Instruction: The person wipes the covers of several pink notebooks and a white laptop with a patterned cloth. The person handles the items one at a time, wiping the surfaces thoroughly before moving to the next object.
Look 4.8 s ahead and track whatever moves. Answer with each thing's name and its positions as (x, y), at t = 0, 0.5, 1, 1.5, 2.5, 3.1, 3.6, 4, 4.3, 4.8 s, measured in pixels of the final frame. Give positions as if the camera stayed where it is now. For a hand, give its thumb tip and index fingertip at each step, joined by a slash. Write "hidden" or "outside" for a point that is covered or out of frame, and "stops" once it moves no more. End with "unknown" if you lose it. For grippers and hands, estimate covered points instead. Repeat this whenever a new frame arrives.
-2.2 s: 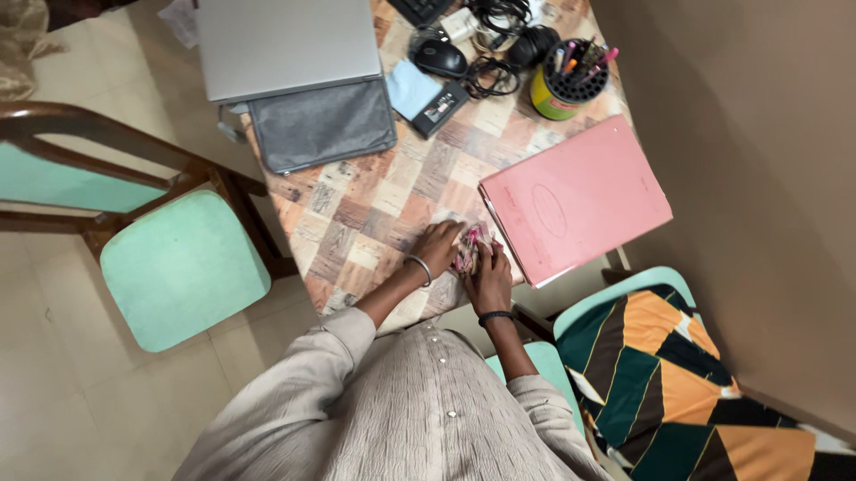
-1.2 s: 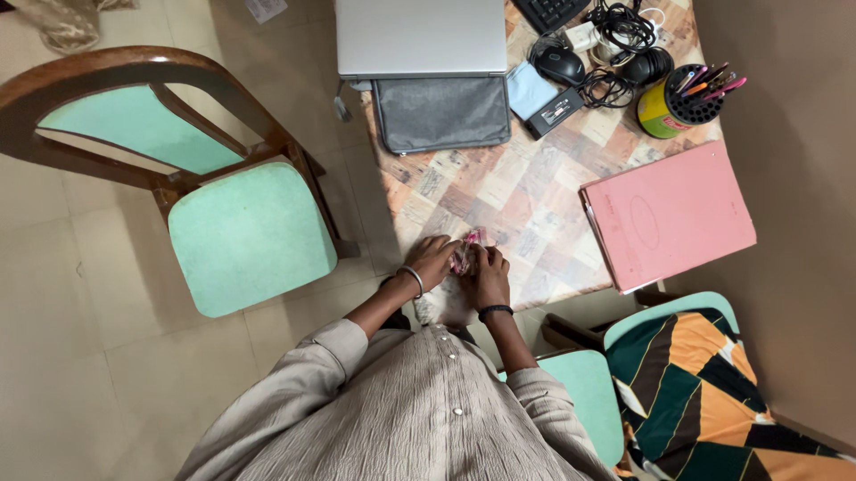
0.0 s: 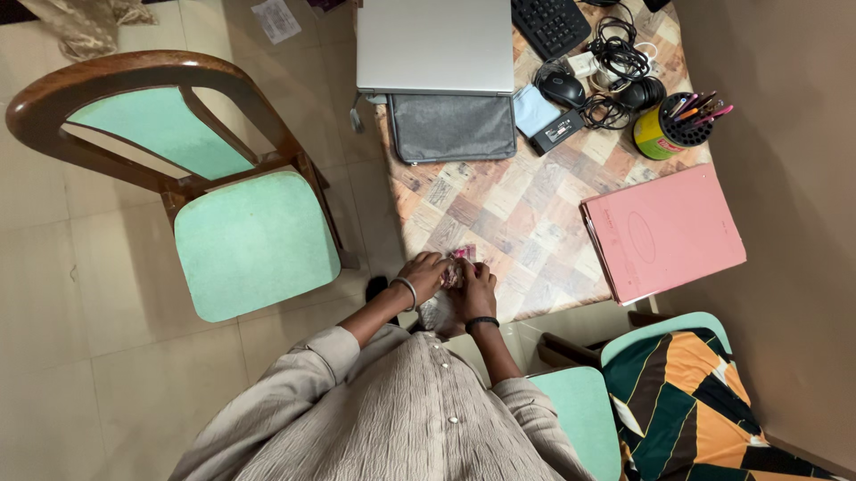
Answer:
pink patterned cloth: (457, 267) (447, 254) (438, 243) (438, 226) (423, 154) (411, 103) (412, 79) (418, 77) (415, 47) (423, 31)
left hand: (438, 282)/(447, 260) (424, 257)/(439, 242) (408, 239)/(428, 233) (408, 222)/(426, 217) (402, 148)/(416, 145) (385, 79)/(405, 63) (386, 75)/(406, 51) (389, 59)/(407, 39) (389, 46)/(411, 24) (392, 35)/(412, 11)
right hand: (451, 290)/(461, 258) (439, 275)/(455, 245) (433, 265)/(452, 236) (433, 246)/(452, 219) (417, 170)/(437, 145) (406, 122)/(427, 96) (410, 101)/(425, 72) (411, 99)/(429, 71) (407, 65)/(432, 40) (408, 52)/(425, 27)

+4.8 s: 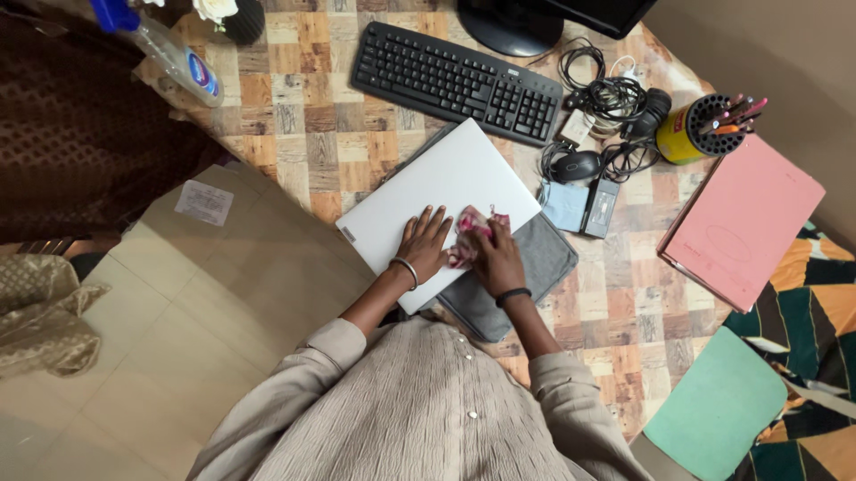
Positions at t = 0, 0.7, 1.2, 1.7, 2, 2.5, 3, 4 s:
pink patterned cloth: (476, 234) (498, 209) (484, 218) (467, 214) (504, 183) (526, 191) (504, 181) (477, 172)
left hand: (447, 253)/(449, 218) (430, 243)/(444, 213) (430, 242)/(446, 217) (428, 239)/(442, 215) (432, 243)/(445, 216) (452, 245)/(455, 212) (468, 248)/(461, 209) (465, 245)/(464, 207)
right hand: (474, 261)/(477, 230) (505, 228)/(500, 199) (488, 240)/(485, 213) (470, 243)/(470, 214) (497, 202)/(504, 176) (517, 213)/(525, 185) (504, 205)/(505, 174) (482, 191)/(478, 166)

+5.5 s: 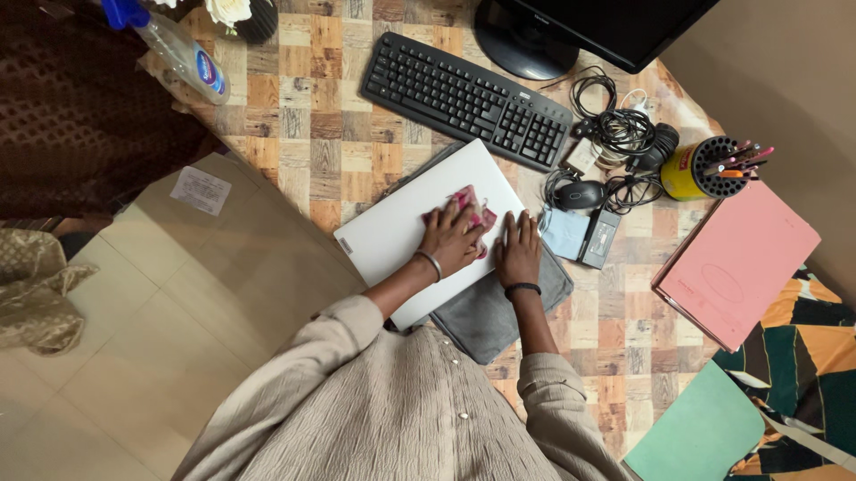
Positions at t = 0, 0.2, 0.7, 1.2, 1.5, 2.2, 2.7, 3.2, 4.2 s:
pink patterned cloth: (464, 215) (456, 210) (454, 214) (457, 195) (421, 207) (425, 191) (433, 202) (425, 207) (418, 206)
left hand: (476, 253)/(482, 224) (466, 240)/(475, 211) (468, 249)/(475, 224) (483, 219)/(484, 200) (444, 230)/(448, 207) (446, 208)/(450, 188) (446, 224)/(457, 200) (439, 225)/(450, 205) (439, 213)/(438, 187)
right hand: (499, 240)/(511, 213) (485, 243)/(502, 215) stops

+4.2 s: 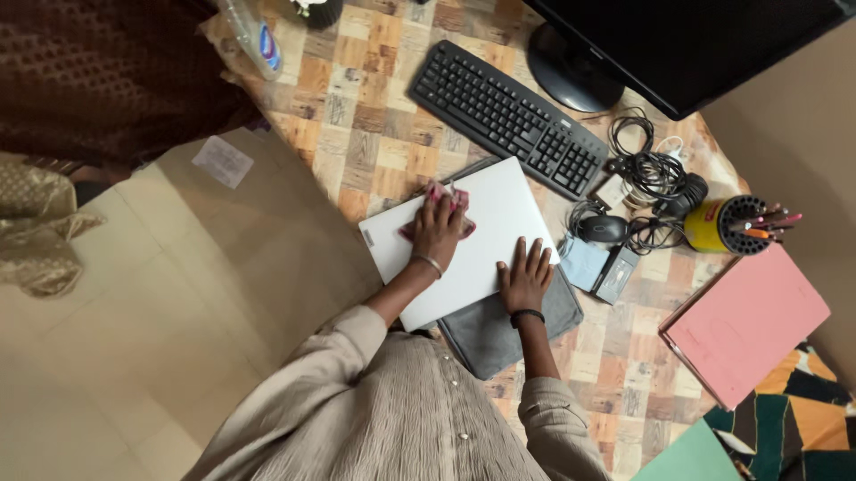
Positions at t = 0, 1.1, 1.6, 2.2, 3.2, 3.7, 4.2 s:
pink patterned cloth: (441, 212) (416, 214) (410, 222) (407, 232) (408, 253) (406, 265) (408, 256)
left hand: (461, 224)/(465, 198) (428, 231)/(442, 207) (417, 243)/(431, 212) (417, 244)/(426, 224) (421, 266)/(428, 242) (418, 286)/(421, 261) (416, 270)/(421, 248)
right hand: (500, 262)/(524, 238) (501, 261)/(524, 237) (502, 260)/(526, 236) (447, 269)/(454, 238) (448, 269)/(457, 238) (451, 272)/(456, 241) (458, 276)/(462, 247)

